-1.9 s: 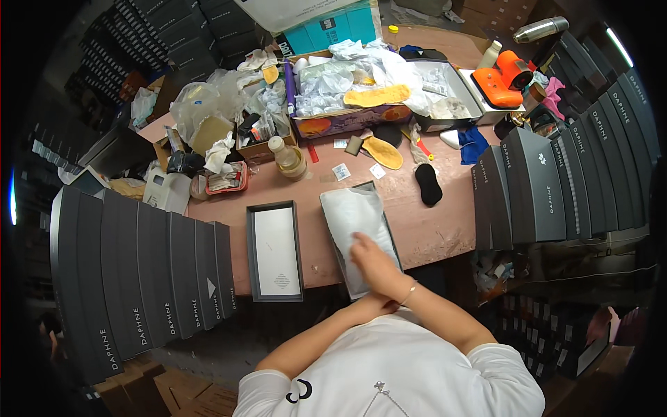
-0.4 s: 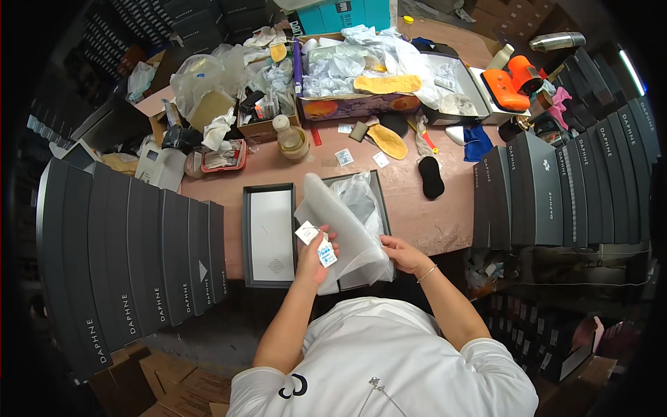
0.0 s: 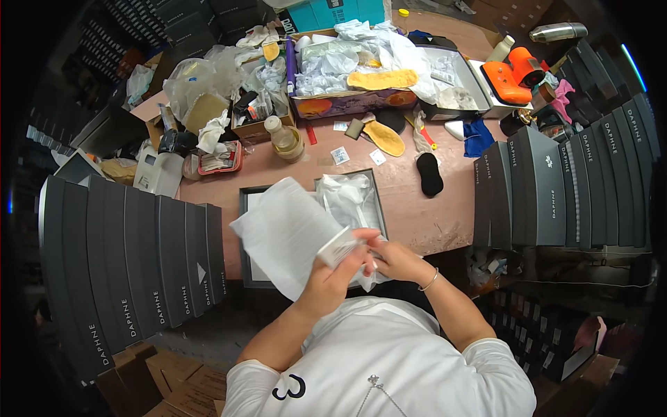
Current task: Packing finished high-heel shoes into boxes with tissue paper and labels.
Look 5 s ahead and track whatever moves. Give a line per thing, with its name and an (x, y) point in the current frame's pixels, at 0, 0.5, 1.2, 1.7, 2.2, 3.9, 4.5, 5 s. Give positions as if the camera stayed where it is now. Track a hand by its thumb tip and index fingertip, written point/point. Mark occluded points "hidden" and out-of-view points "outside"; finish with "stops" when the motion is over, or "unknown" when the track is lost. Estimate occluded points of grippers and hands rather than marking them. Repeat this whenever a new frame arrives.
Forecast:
white foam sheet: (292, 235) (271, 242) (416, 220) (387, 225) (377, 193) stops
small white and blue labels: (339, 247) (341, 243) (341, 230) (342, 221) (342, 221) (342, 221) (342, 221) hidden
black high-heel shoe: hidden hidden hidden hidden hidden (350, 223) (420, 172) (349, 260)
white shoe bag: (348, 203) (348, 203) (348, 203) (348, 203) (348, 203) (331, 211) (376, 198) (338, 194)
left hand: (358, 250)/(368, 238) (339, 238)/(345, 233) (350, 243)/(337, 230) (330, 238)/(324, 235) (322, 234)/(314, 223) (303, 214)/(299, 195) (333, 223)/(337, 222) (333, 226)/(361, 244)
right hand: (375, 257)/(370, 243) (382, 226)/(395, 209) (457, 200)/(458, 199) (368, 254)/(375, 223) (365, 228)/(376, 199) (384, 251)/(384, 216) (443, 203)/(446, 187) (371, 228)/(366, 209)

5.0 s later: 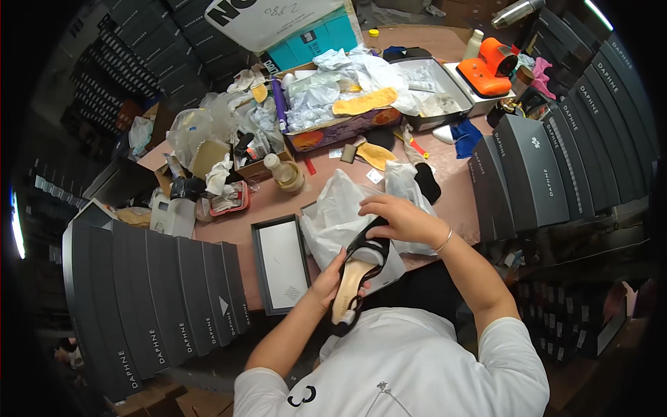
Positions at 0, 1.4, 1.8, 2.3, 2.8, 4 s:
black high-heel shoe: (357, 275) (323, 269) (315, 274) (308, 274) (329, 277) (350, 304)
crumpled paper wad: (365, 253) (326, 263) (336, 259) (349, 254) stops
white toe insert: hidden hidden (310, 258) (339, 228) hidden (343, 237)
left hand: (339, 246)/(368, 259) (300, 267)/(319, 262) (289, 266)/(322, 263) (277, 269)/(310, 261) (301, 281)/(325, 264) (312, 259)/(322, 263)
right hand: (372, 241)/(365, 225) (342, 268)/(330, 244) (343, 256)/(340, 249) (344, 254)/(340, 240) (305, 275)/(306, 267) (323, 311)/(332, 302)

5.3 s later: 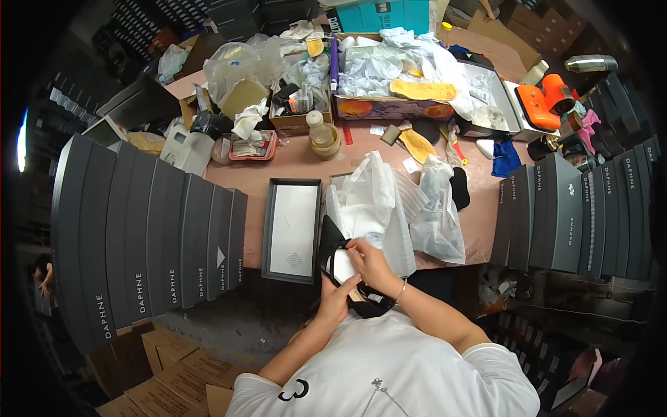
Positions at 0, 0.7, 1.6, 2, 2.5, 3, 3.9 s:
black high-heel shoe: (347, 271) (343, 265) (341, 263) (370, 262) (370, 221) stops
white shoe bag: (437, 212) (437, 212) (437, 212) (437, 212) (436, 203) (338, 210) (315, 243)
crumpled paper wad: (373, 239) (373, 239) (348, 255) (367, 244) (368, 210) stops
white toe insert: (344, 263) (346, 249) (337, 242) hidden hidden hidden hidden
left hand: (356, 273)/(343, 255) (344, 263)/(346, 259) (323, 257)/(342, 255) (363, 261)/(363, 256) (392, 258)/(382, 231) (337, 242)/(331, 226) (276, 216)/(299, 214)
right hand: (353, 249)/(353, 245) (370, 254)/(368, 245) (353, 260)/(351, 242) (362, 246)/(376, 208) (431, 236)/(437, 233) (352, 233)/(347, 226) (376, 243)/(366, 213)

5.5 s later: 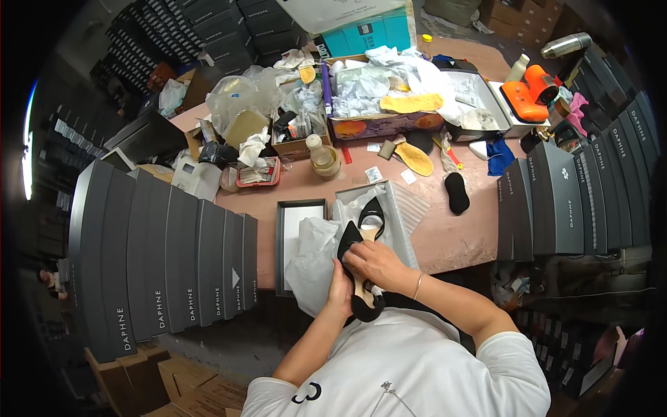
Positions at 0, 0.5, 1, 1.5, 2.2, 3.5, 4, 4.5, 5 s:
black high-heel shoe: (357, 272) (353, 281) (314, 253) (334, 241) (352, 272) (360, 290) (367, 287) (359, 279) (356, 281)
crumpled paper wad: hidden (348, 273) hidden hidden (382, 240) stops
white toe insert: hidden hidden (314, 244) (331, 238) (346, 255) (383, 218) (383, 218) (379, 220) (347, 265)
left hand: (332, 257)/(362, 253) (326, 273)/(361, 277) (293, 241)/(320, 245) (304, 232)/(333, 231) (325, 257)/(358, 260) (331, 238)/(338, 238) (341, 235)/(349, 236) (333, 260)/(369, 259) (345, 266)/(360, 268)
right hand: (358, 268)/(352, 258) (348, 285)/(348, 263) (387, 254)/(390, 242) (330, 253)/(334, 233) (356, 270)/(353, 257) (331, 290)/(346, 282) (347, 288)/(355, 287) (389, 217)/(387, 209) (362, 272)/(360, 266)

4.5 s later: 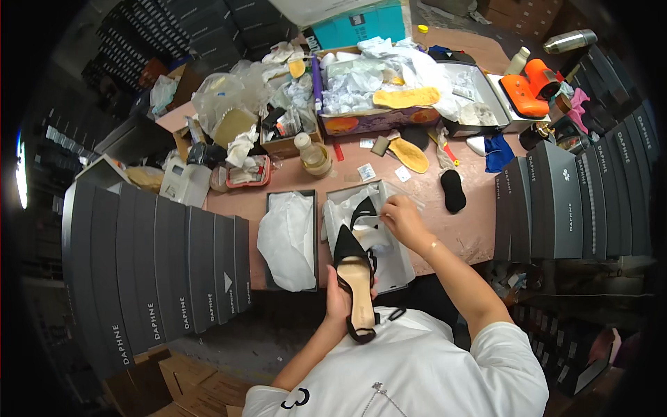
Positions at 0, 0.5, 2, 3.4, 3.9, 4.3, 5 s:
black high-heel shoe: (365, 228) (365, 228) (365, 228) (430, 240) (399, 248) (390, 265) (383, 245)
black high-heel shoe: (354, 284) (351, 285) (345, 276) (381, 227) (362, 255) (352, 270) (352, 257)
crumpled paper wad: (364, 224) (364, 224) (364, 224) (428, 228) hidden hidden hidden
crumpled paper wad: (379, 242) (379, 242) (339, 263) hidden hidden hidden hidden
white toe insert: (375, 221) (342, 268) hidden hidden hidden hidden hidden
left hand: (327, 264)/(364, 262) (339, 270)/(355, 270) (319, 261)/(351, 262) (370, 242)/(377, 230) (361, 253)/(367, 251) (344, 260)/(359, 262) (358, 253)/(354, 246)
right hand: (385, 219)/(384, 210) (357, 276)/(355, 269) (351, 274)/(344, 264) (435, 254)/(427, 242) (405, 252)/(391, 254) (404, 259)/(380, 267) (451, 196)/(459, 179)

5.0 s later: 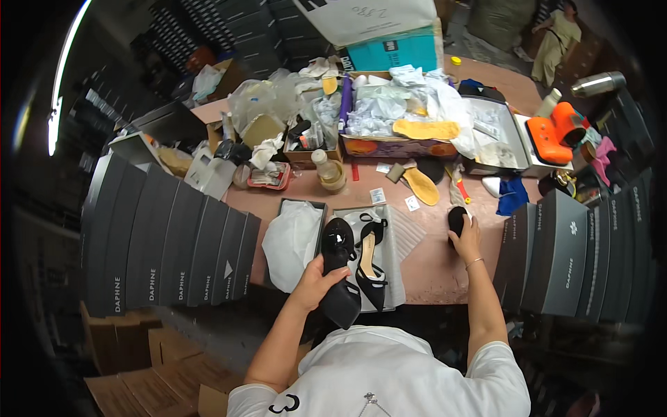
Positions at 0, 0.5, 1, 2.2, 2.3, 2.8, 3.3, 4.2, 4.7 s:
black high-heel shoe: (370, 263) (370, 263) (370, 263) (367, 247) (367, 256) (360, 261) (387, 265) (415, 241) (415, 241)
black high-heel shoe: (339, 271) (346, 284) (334, 287) (322, 278) (332, 285) (329, 282) (330, 282) (320, 269) (376, 234)
white shoe bag: (291, 244) (291, 244) (291, 244) (291, 244) (291, 244) (291, 244) (291, 244) (291, 244) (304, 235)
black oval sponge: (457, 223) (386, 227) (365, 235) (442, 236) stops
left hand: (344, 269)/(343, 262) (357, 295)/(353, 283) (342, 293)/(340, 280) (306, 265)/(322, 262) (311, 267)/(331, 264) (306, 262)/(330, 262) (304, 259)/(328, 269) (333, 278)/(336, 259) (299, 209)/(297, 218)
right hand: (455, 231)/(465, 215) (394, 249)/(379, 235) (376, 250)/(359, 238) (373, 288)/(378, 247) (378, 297)/(382, 252) (379, 294)/(376, 261) (413, 277)/(391, 272) (364, 310)/(349, 295) (416, 267)/(370, 249)

